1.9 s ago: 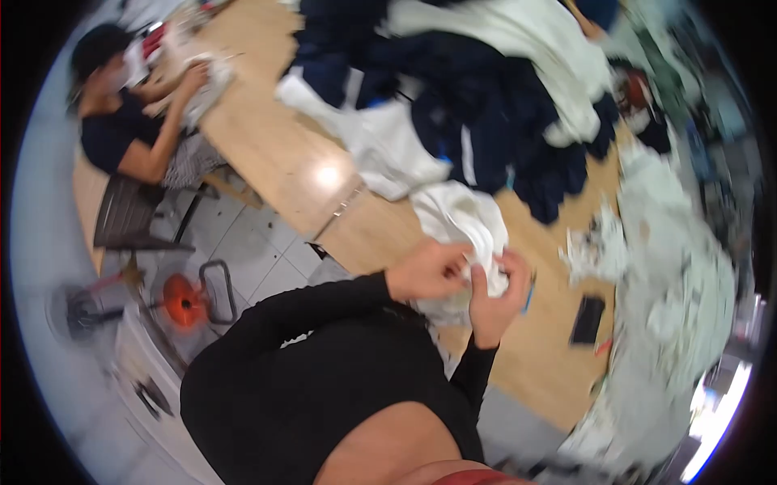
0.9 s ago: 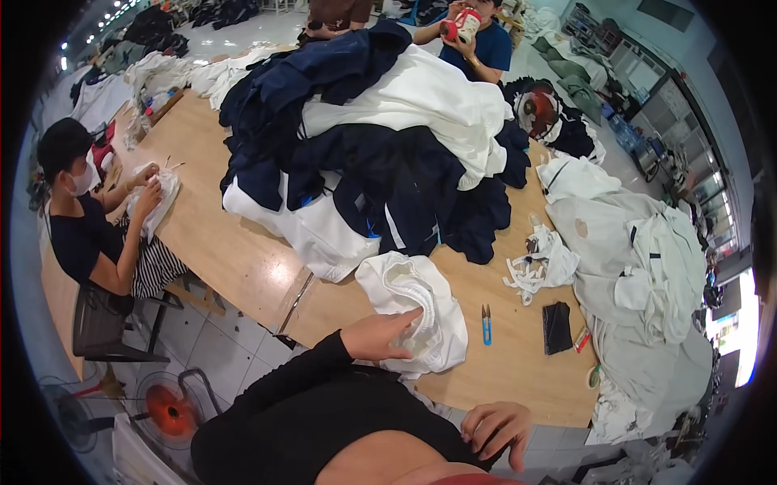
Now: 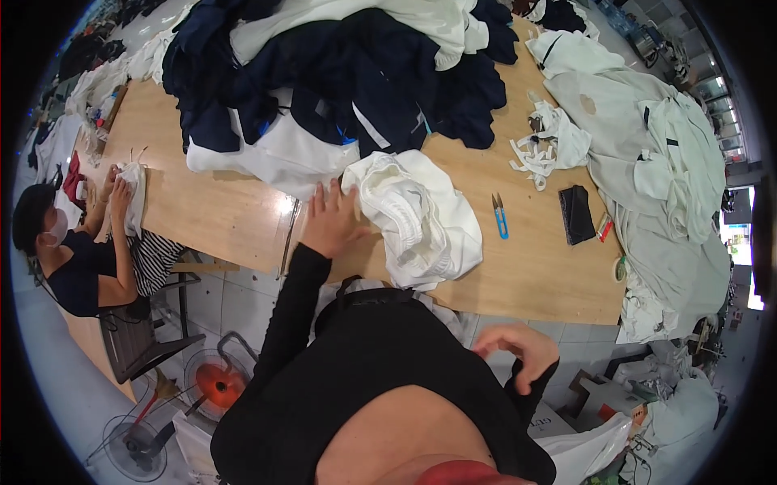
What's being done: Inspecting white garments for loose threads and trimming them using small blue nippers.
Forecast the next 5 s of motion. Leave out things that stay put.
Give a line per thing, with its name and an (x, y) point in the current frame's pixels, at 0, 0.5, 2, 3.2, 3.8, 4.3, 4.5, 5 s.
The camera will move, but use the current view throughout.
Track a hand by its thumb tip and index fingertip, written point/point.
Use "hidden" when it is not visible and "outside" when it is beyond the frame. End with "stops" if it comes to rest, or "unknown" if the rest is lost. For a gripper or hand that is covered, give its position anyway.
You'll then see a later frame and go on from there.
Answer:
white sweatpants with navy trim: (416, 221) (416, 221) (416, 221) (416, 221) (416, 221) (406, 212) (413, 231) (414, 239)
left hand: (363, 230)/(350, 194) (378, 223)/(364, 190) (304, 250)/(296, 238) (255, 231)/(228, 233) (283, 224)/(253, 218) (285, 227)/(253, 218) (321, 233)/(274, 209) (388, 237)/(387, 218)
right hand: (526, 396)/(473, 345) (529, 313)/(514, 311) (472, 259)/(475, 243) (477, 266)/(488, 255) (443, 251)/(465, 231) (432, 230)/(429, 209) (470, 233)/(477, 216) (442, 225)/(447, 210)

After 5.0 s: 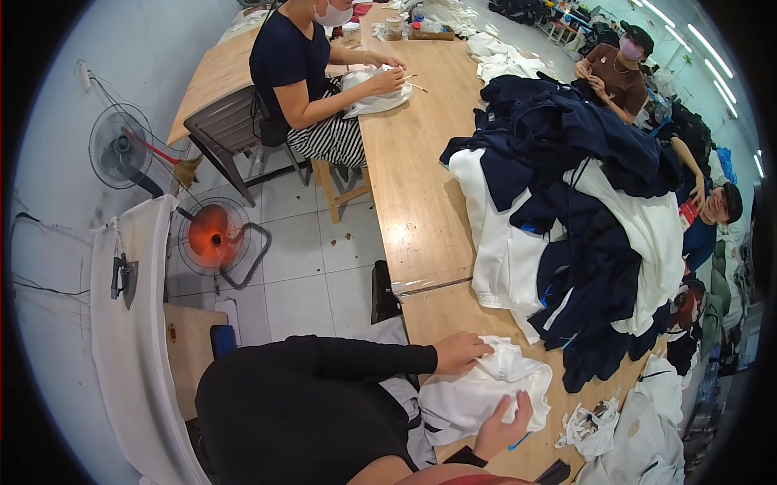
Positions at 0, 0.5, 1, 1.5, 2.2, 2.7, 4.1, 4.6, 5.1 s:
white sweatpants with navy trim: (486, 388) (481, 394) (489, 400) (474, 367) (470, 370) (475, 364) (492, 371) (501, 362) (505, 356)
left hand: (475, 367)/(491, 358) (471, 389)/(485, 390) (481, 381)/(496, 369) (443, 335)/(453, 331) (438, 356)/(456, 354) (468, 329)/(465, 324) (476, 306)/(478, 307) (484, 338)/(487, 320) (474, 374)/(478, 345)
right hand: (512, 402)/(523, 397) (502, 403)/(510, 396) (543, 432)/(542, 430) (496, 412)/(528, 396) (502, 404)/(522, 389) (538, 414)/(552, 401) (530, 417)/(553, 403) (514, 399)/(537, 390) (487, 380)/(495, 378)

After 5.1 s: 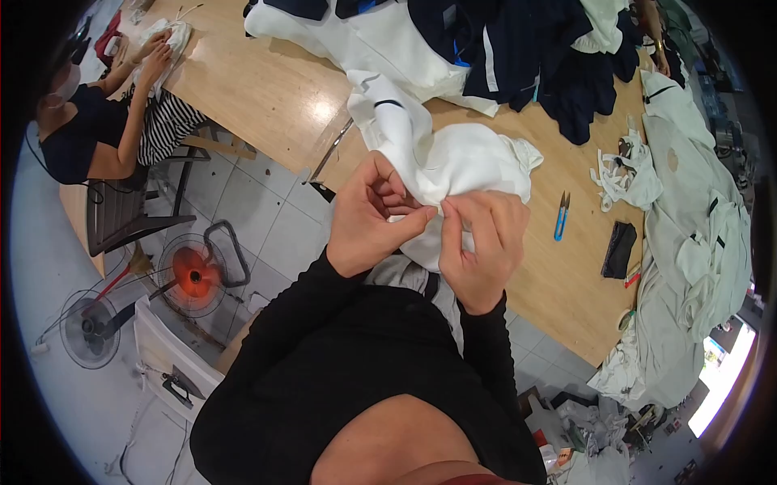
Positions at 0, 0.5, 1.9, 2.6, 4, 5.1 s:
small blue thread nippers: (562, 216) (562, 216) (562, 216) (562, 216) (477, 279) (483, 242)
left hand: (431, 210)/(408, 173) (434, 211)/(431, 175) (438, 221)/(441, 204) (435, 208)/(437, 197) (434, 227)/(432, 218) (430, 228)/(428, 221)
right hand: (452, 207)/(457, 201) (467, 211)/(471, 213) (455, 218)/(455, 221) (469, 216)/(475, 205) (467, 273)/(460, 269) (472, 243)/(466, 249)

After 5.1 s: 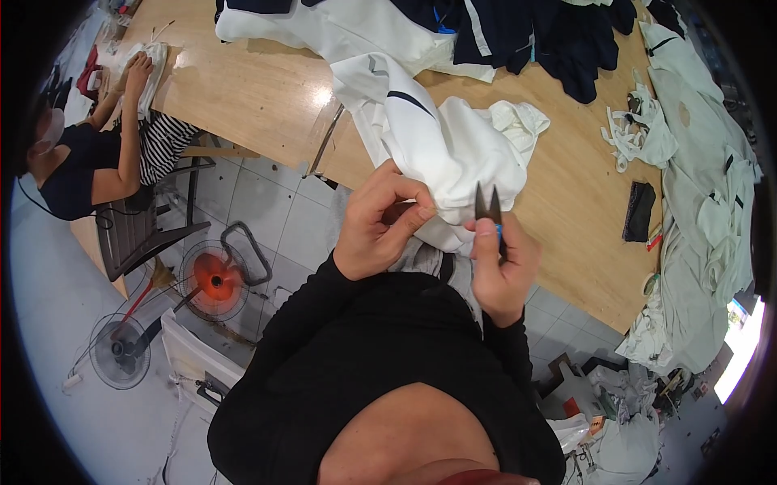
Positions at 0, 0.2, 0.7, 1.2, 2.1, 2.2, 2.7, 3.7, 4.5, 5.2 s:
white sweatpants with navy trim: (443, 148) (442, 146) (440, 147) (441, 146) (451, 146) (458, 153) (472, 158) (481, 160) stops
small blue thread nippers: (490, 221) (468, 234) (453, 232) (454, 228) (483, 202) (565, 204) (558, 233) (559, 229) (562, 224) (565, 226)
left hand: (431, 211)/(428, 204) (422, 205)/(415, 199) (422, 210)/(413, 203) (423, 210)/(417, 203) (391, 182)/(388, 182) (298, 138)/(295, 127) (506, 193)/(512, 169) (372, 137)/(392, 148) (608, 178)/(658, 123) (526, 140)/(593, 91)
right hand: (479, 222)/(473, 229) (460, 236)/(458, 248) (443, 232)/(448, 238) (447, 226)/(442, 229) (480, 201)/(479, 206) (557, 198)/(547, 203) (564, 225)/(552, 223) (562, 221)/(553, 222) stops

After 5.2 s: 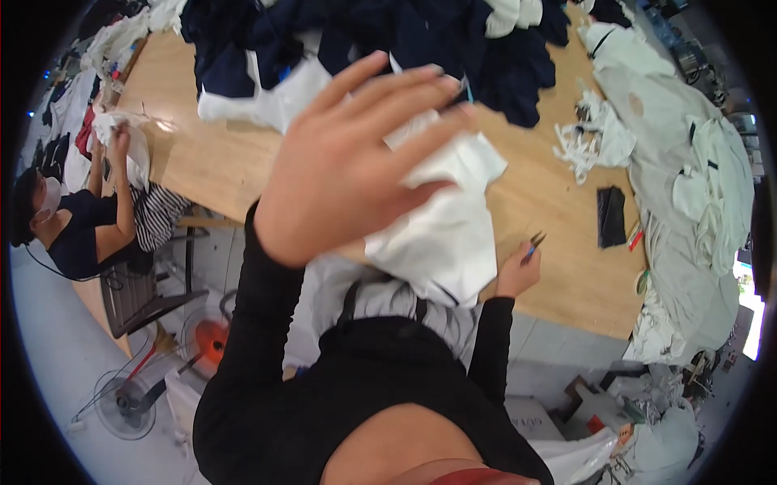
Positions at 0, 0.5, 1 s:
white sweatpants with navy trim: (439, 212) (439, 212) (425, 201)
small blue thread nippers: (532, 249) (508, 263) (540, 267)
left hand: (430, 179)/(470, 119) (376, 236)/(375, 222) (328, 182)/(338, 187)
right hand: (528, 240)/(522, 250) (497, 260)/(499, 258) (527, 248)/(522, 247)

